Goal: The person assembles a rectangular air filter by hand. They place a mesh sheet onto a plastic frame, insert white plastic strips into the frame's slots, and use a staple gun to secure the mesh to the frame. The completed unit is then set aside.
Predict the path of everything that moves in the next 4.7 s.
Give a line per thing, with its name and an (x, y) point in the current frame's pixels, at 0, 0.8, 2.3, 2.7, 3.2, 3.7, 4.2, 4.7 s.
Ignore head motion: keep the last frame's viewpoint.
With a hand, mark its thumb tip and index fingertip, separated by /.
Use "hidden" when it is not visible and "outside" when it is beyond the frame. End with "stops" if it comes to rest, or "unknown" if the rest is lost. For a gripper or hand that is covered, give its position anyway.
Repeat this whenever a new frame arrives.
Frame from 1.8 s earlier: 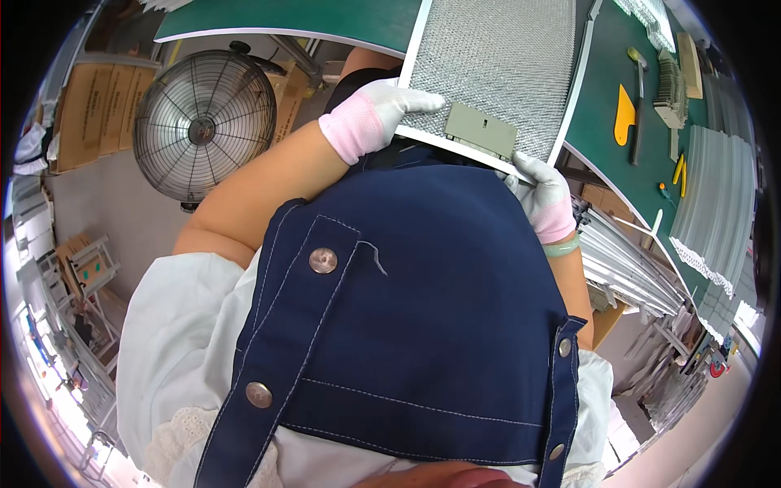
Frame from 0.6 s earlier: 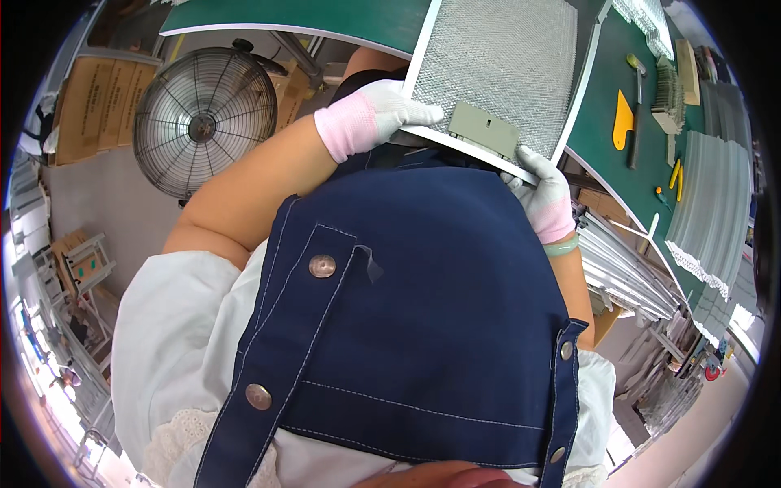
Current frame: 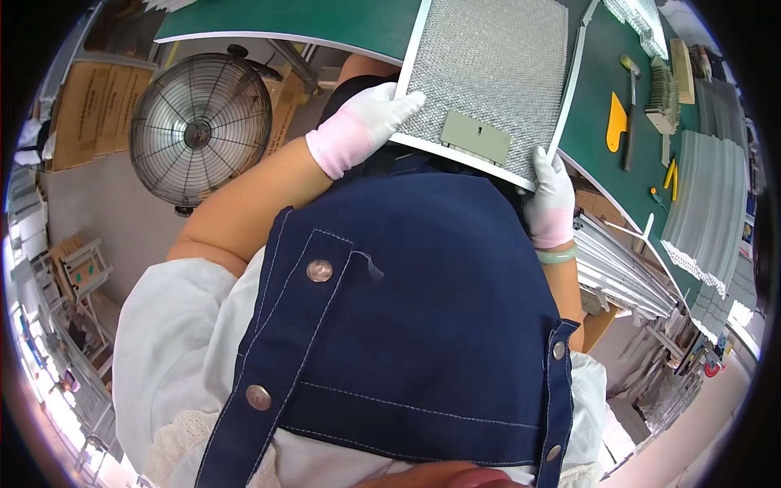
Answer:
metal mesh filter with frame: (486, 77) (488, 77) (548, 127) (544, 157) (524, 138) (522, 138) (516, 134) (511, 137)
left hand: (425, 96)/(429, 102) (431, 44)/(431, 51) (405, 184)/(400, 175) (639, 163)/(624, 121) (641, 140)/(622, 104) (609, 105)/(593, 91) (594, 86)/(581, 62) (586, 84)/(558, 56)
right hand: (537, 149)/(528, 148) (532, 161)/(521, 142) (646, 201)/(637, 179) (657, 197)/(656, 182) (651, 140)/(658, 150) (634, 120)/(626, 114) (629, 124)/(645, 136) (605, 98)/(606, 101)

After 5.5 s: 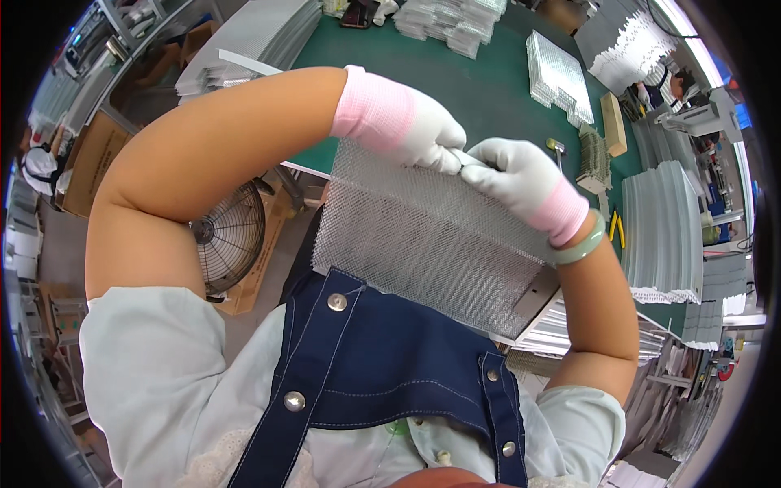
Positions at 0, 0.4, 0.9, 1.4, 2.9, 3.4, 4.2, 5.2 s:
metal mesh filter with frame: (433, 232) (426, 232) (427, 230) (414, 219) (429, 222) (425, 230) (429, 227) (421, 235)
left hand: (450, 167)/(426, 158) (432, 149)/(420, 142) (424, 153)/(412, 144) (381, 129)/(365, 128) (368, 195)/(355, 200) (455, 175)/(449, 150) (464, 171)/(451, 163) (437, 162)/(421, 160)
right hand: (466, 174)/(465, 170) (471, 168)/(491, 171) (448, 155)/(450, 154) (461, 150)/(463, 149) (482, 155)/(480, 160) (468, 159)/(469, 157) (488, 173)/(494, 182) (457, 167)/(476, 179)

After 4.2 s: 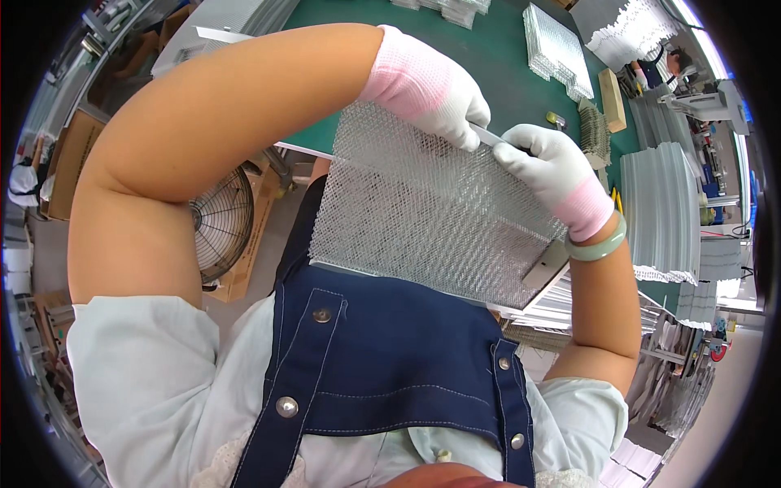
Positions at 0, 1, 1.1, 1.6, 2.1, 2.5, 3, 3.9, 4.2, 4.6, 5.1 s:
metal mesh filter with frame: (433, 207) (424, 215) (423, 215) (415, 202) (425, 203) (428, 190) (429, 195) (424, 201) stops
left hand: (471, 148)/(455, 139) (440, 137)/(421, 135) (437, 137)/(423, 130) (378, 128)/(376, 126) (390, 121)/(391, 117) (392, 111)/(392, 111) (392, 115)/(393, 111) (384, 119)/(378, 124) (383, 119)/(385, 121) (391, 122)/(391, 123) (396, 121)/(394, 117)
right hand: (496, 150)/(500, 158) (461, 143)/(480, 155) (459, 138)/(472, 149) (474, 136)/(481, 149) (475, 141)/(497, 157) (452, 115)/(474, 126) (451, 120)/(451, 123) (434, 120)/(460, 139) (432, 127)/(462, 138) (438, 131)/(465, 144) (454, 128)/(469, 136)

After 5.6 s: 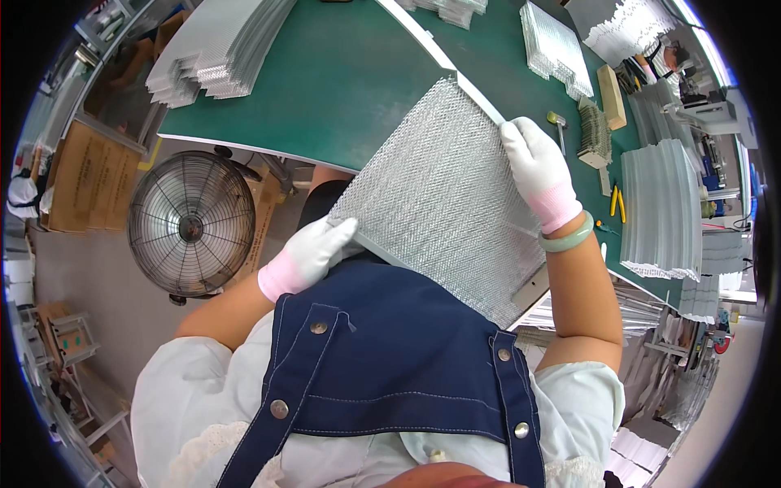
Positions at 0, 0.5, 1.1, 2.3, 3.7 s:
metal mesh filter with frame: (449, 198) (520, 32) (516, 66) (382, 192) (366, 199)
yellow plastic scraper: (550, 179) (550, 179) hidden (547, 175) (353, 183)
left hand: (359, 226)/(375, 218) outside (441, 15)/outside (386, 115)/(394, 115) (402, 115)/(403, 131)
right hand: (503, 126)/(506, 138) (633, 101)/(624, 84) (599, 130)/(586, 106) (541, 193)/(556, 191) (364, 205)/(374, 206)

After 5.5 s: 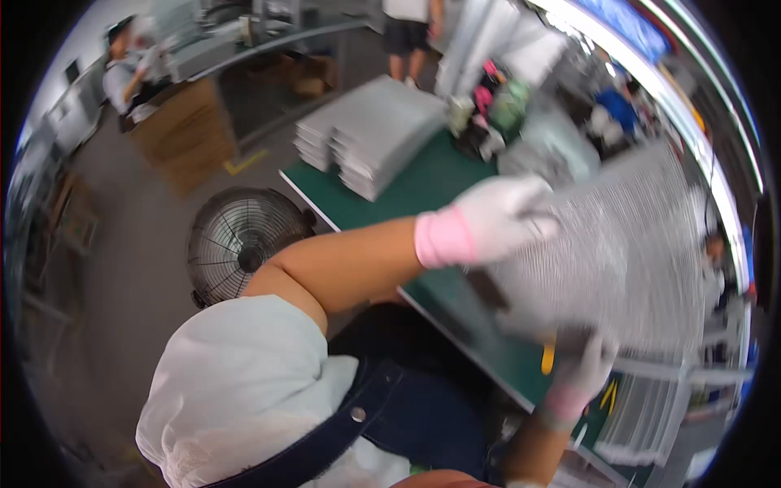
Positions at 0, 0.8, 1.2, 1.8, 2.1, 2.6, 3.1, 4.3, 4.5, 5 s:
metal mesh filter with frame: (594, 262) (495, 290) (493, 332) (472, 369) (469, 369) (453, 357) stops
yellow plastic scraper: (548, 354) (548, 354) (548, 354) (548, 354) (548, 354) (546, 342) (568, 345) (521, 357) (505, 361) (508, 347)
left hand: (549, 231)/(541, 205) (477, 390)/(485, 396) (399, 379)/(411, 369) (527, 353)/(524, 339) (528, 353)/(521, 337) (504, 331)/(501, 317) (504, 330)/(495, 319) (498, 339)/(502, 324) (496, 340)/(501, 324) (484, 340)/(500, 325)
right hand: (586, 336)/(588, 327) (570, 337)/(580, 329) (562, 359)/(565, 346) (556, 371)/(557, 356) (551, 366)/(557, 353) (542, 354)/(555, 369) (557, 367)/(561, 365) (519, 379)/(524, 355) (503, 378)/(509, 356) (503, 366)/(512, 343)

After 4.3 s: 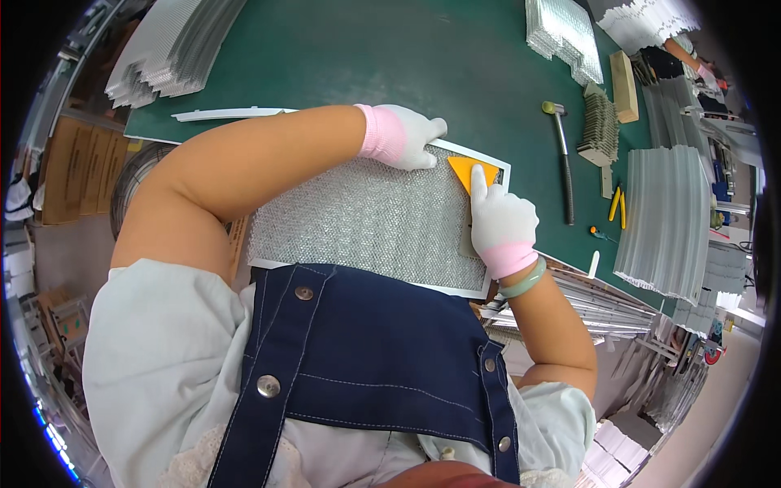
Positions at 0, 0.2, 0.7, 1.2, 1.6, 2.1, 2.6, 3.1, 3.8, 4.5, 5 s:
metal mesh filter with frame: (378, 210) (375, 210) (377, 209) (376, 205) (385, 204) (376, 213) (363, 236) (362, 232) (347, 229) (355, 227) (406, 137)
yellow plastic scraper: (471, 174) (449, 185) (443, 166) (434, 150) (530, 163) (526, 174) (519, 193) (504, 228) stops
left hand: (428, 159)/(430, 136) (426, 162)/(429, 137) (407, 167)/(429, 139) (397, 159)/(429, 139) (425, 141)/(437, 129) (418, 135)/(409, 128) (376, 142)/(358, 131) (362, 139)/(344, 127) (305, 129)/(290, 119) (280, 177)/(276, 126) (329, 215)/(322, 159)
right hand: (482, 203)/(478, 169) (460, 208)/(457, 176) (452, 192)/(454, 158) (424, 169)/(428, 141) (529, 172)/(541, 161) (468, 134)/(481, 145) (455, 165)/(483, 177) (396, 147)/(434, 154) (382, 142)/(422, 149) (390, 152)/(420, 153) (559, 114)/(549, 125)

